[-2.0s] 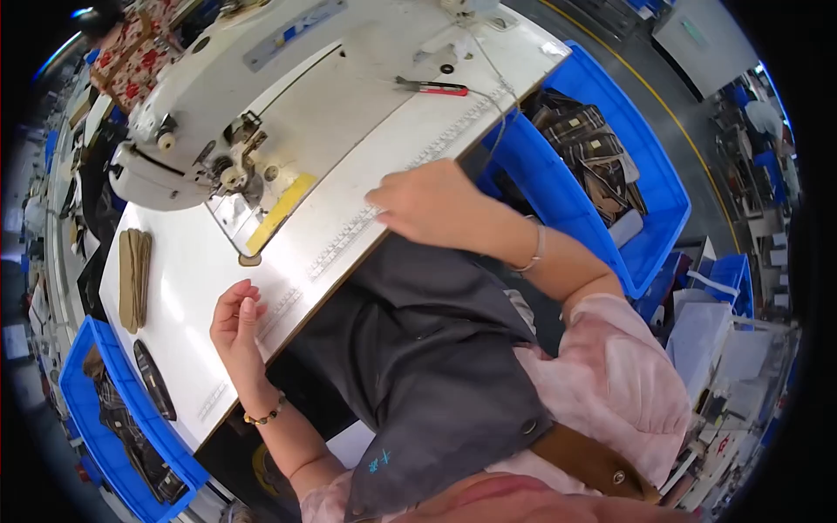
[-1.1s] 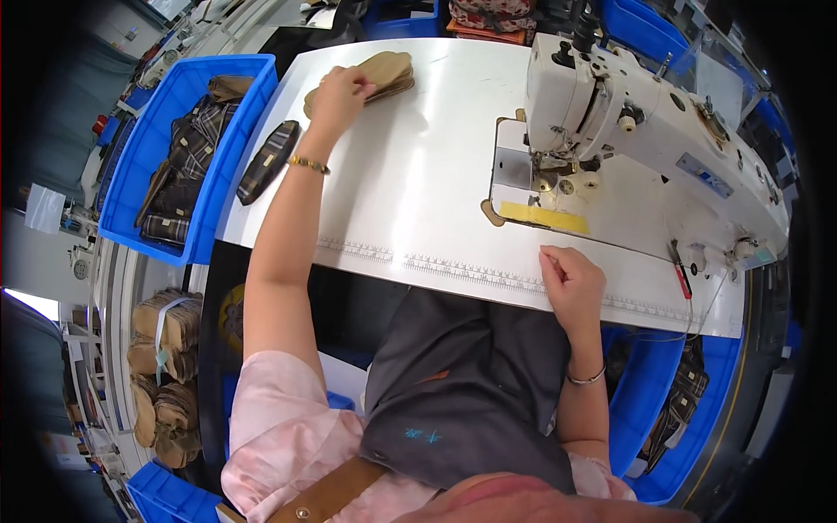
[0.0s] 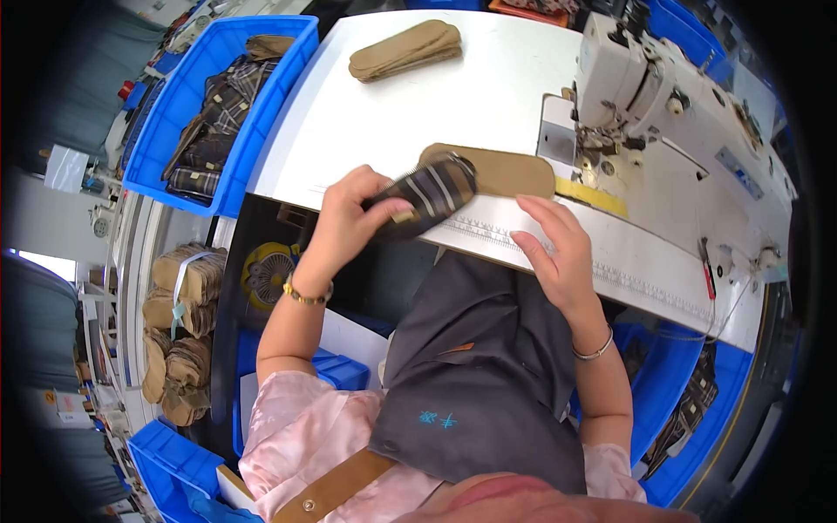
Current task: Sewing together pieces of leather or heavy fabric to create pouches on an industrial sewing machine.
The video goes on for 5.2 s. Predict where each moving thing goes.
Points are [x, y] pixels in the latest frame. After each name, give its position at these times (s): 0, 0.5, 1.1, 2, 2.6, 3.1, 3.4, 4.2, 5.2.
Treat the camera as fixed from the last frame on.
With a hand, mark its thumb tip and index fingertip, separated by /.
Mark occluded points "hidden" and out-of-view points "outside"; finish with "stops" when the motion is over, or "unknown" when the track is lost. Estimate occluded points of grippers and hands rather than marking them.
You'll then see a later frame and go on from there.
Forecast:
tan oval fabric panel: [492, 171] [492, 171] [492, 171] [528, 170] [547, 170] [465, 123] [471, 116] [464, 115] [461, 120]
dark plaid pouch piece: [421, 196] [491, 299] [502, 273] [508, 172] [515, 171] [514, 169] [518, 162] [508, 158] [507, 156]
left hand: [405, 206]/[393, 194] [483, 278]/[483, 277] [499, 287]/[486, 266] [542, 163]/[530, 166] [555, 162]/[545, 161] [565, 155]/[555, 159] [570, 151]/[560, 157] [551, 147]/[552, 142] [556, 144]/[552, 137]
right hand: [516, 235]/[525, 201] [512, 291]/[512, 293] [512, 267]/[513, 277] [547, 219]/[554, 202] [567, 205]/[569, 200] [567, 203]/[566, 202] [570, 188]/[577, 189] [566, 193]/[572, 196] [569, 201]/[565, 176]

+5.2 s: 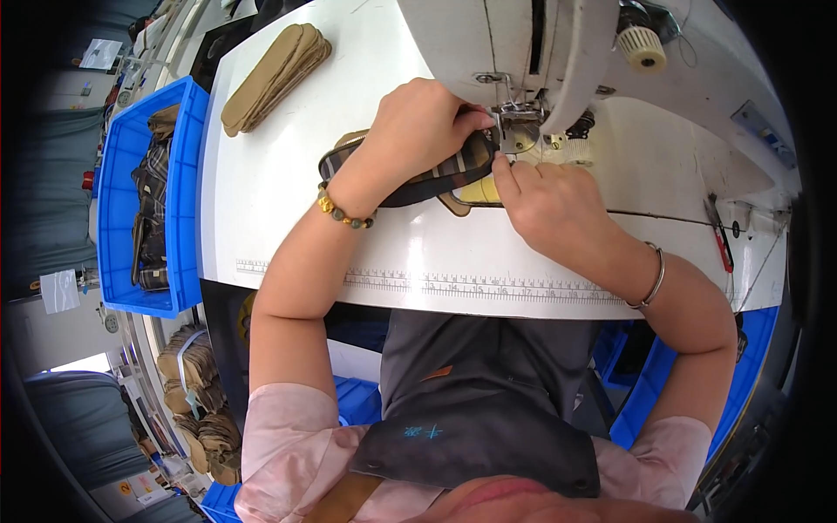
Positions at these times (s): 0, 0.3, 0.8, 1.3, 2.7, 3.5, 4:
dark plaid pouch piece: [411, 170] [413, 169] [413, 169] [418, 161] [422, 155] [419, 153] [415, 154]
left hand: [482, 118]/[476, 110] [482, 120]/[477, 107] [484, 121]/[468, 101] [477, 103]/[478, 88] [479, 141]/[495, 119] [476, 130]/[486, 121] [480, 129]/[487, 125]
right hand: [517, 192]/[503, 161] [515, 189]/[504, 160] [519, 192]/[500, 156] [524, 174]/[521, 160] [529, 184]/[532, 182] [522, 180]/[508, 157] [530, 169]/[524, 160]

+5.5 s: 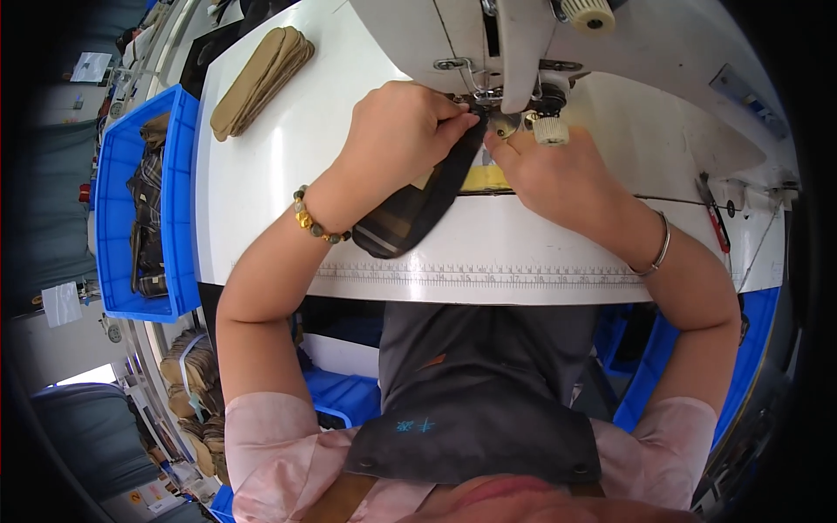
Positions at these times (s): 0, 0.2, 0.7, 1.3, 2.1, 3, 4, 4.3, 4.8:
tan oval fabric panel: hidden hidden hidden hidden [484, 166] [488, 185] [494, 152] [488, 156] [489, 158]
dark plaid pouch piece: [413, 194] [419, 189] [428, 193] [433, 197] [448, 196] [454, 158] [454, 124] [452, 131] [452, 134]
left hand: [466, 119]/[459, 113] [469, 119]/[449, 107] [472, 114]/[464, 99] [466, 109]/[459, 100] [464, 128]/[443, 100] [437, 244]/[475, 184] [454, 184]/[480, 144] [449, 185]/[476, 165] [458, 194]/[473, 175]
right hand: [508, 153]/[508, 148] [509, 162]/[507, 155] [507, 164]/[492, 142] [501, 177]/[503, 162] [500, 220]/[508, 213] [498, 258]/[506, 248] [506, 219]/[503, 196] [503, 240]/[494, 213] [506, 247]/[494, 219]

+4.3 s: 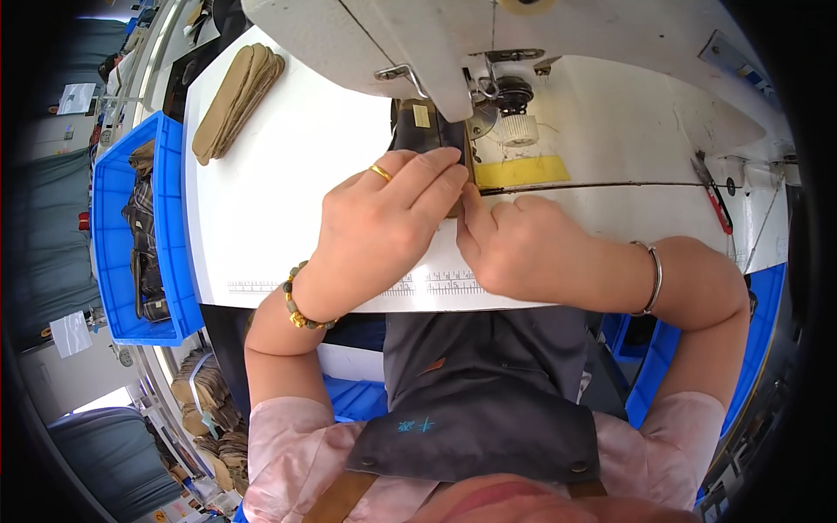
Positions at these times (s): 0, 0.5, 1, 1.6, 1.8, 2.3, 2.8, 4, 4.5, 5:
dark plaid pouch piece: [429, 135] [429, 137] [429, 137] [428, 128] [422, 107] [442, 123] [437, 106] [442, 116] [441, 121] [440, 130]
left hand: [430, 191]/[454, 169] [441, 199]/[454, 178] [438, 200]/[460, 175] [453, 195]/[467, 171] [450, 170]/[459, 148] [421, 140]/[432, 115] [440, 136]/[441, 123] [452, 144]/[457, 123] [453, 144]/[457, 125] [444, 145]/[452, 124]
right hand: [493, 241]/[481, 214] [496, 248]/[481, 220] [493, 251]/[478, 220] [491, 237]/[476, 212] [488, 212]/[479, 187] [488, 156]/[491, 150] [478, 135]/[491, 129] [478, 143]/[494, 140] [493, 142]/[489, 138] [521, 140]/[532, 142]

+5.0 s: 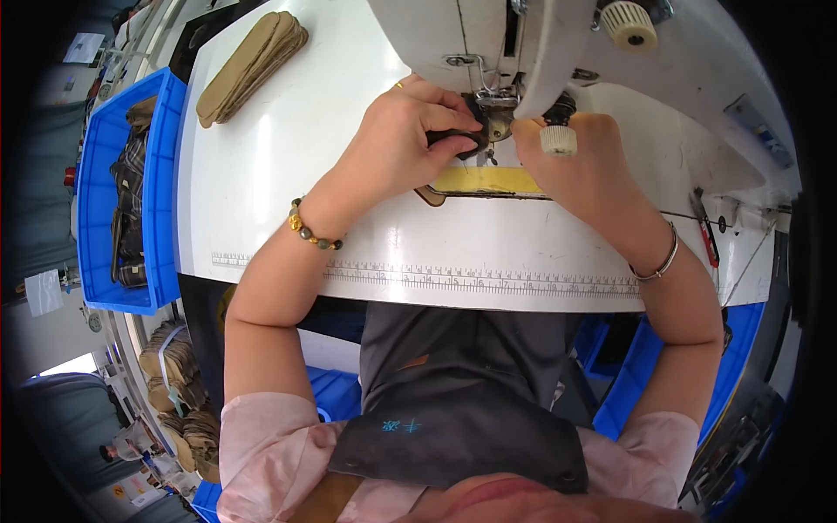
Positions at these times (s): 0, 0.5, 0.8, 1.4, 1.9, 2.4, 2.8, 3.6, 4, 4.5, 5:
dark plaid pouch piece: [456, 128] [450, 127] [453, 130] [457, 123] [445, 115] stops
left hand: [457, 143]/[470, 124] [458, 139]/[467, 123] [458, 144]/[468, 127] [455, 123]/[464, 112] [464, 118]/[467, 103] [462, 122]/[464, 104] [462, 120]/[463, 105] [471, 126]/[471, 108] [458, 123]/[467, 107] [466, 114]/[467, 102] [464, 117]/[468, 104]
right hand: [532, 150]/[543, 153] [525, 150]/[535, 153] [513, 157]/[517, 160] [511, 162]/[500, 155] [504, 154]/[498, 144] [512, 159]/[501, 149] [513, 151]/[515, 149] [504, 143]/[486, 128] [517, 153]/[494, 124] [513, 155]/[505, 146] [515, 154]/[507, 145]

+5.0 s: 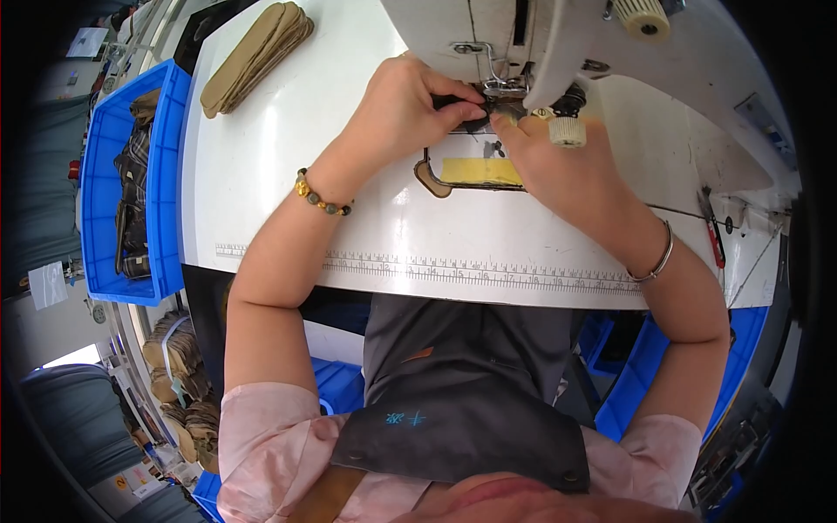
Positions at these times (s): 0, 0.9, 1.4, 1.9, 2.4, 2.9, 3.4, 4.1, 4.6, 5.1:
tan oval fabric panel: hidden hidden hidden [472, 128] [456, 140] [455, 137] [454, 135] [453, 131] [463, 135] [334, 139]
dark plaid pouch piece: [450, 102] [450, 100] [445, 94] [397, 94] [392, 94] [396, 86] [394, 92] [389, 102] [403, 125] [398, 125]
left hand: [471, 108]/[475, 95] [470, 102]/[471, 88] [470, 101]/[464, 89] [462, 133]/[476, 97] [443, 125]/[473, 114] [448, 121]/[477, 113] [447, 117]/[477, 108] [442, 114]/[470, 106] [442, 122]/[463, 115] [463, 131]/[476, 121]
right hand: [523, 147]/[514, 137] [516, 153]/[498, 128] [512, 158]/[516, 153] [519, 161]/[520, 161] [493, 160]/[485, 144] [487, 160]/[481, 148] [498, 160]/[493, 151] [503, 149]/[483, 131] [502, 172]/[494, 158] [510, 152]/[511, 150]

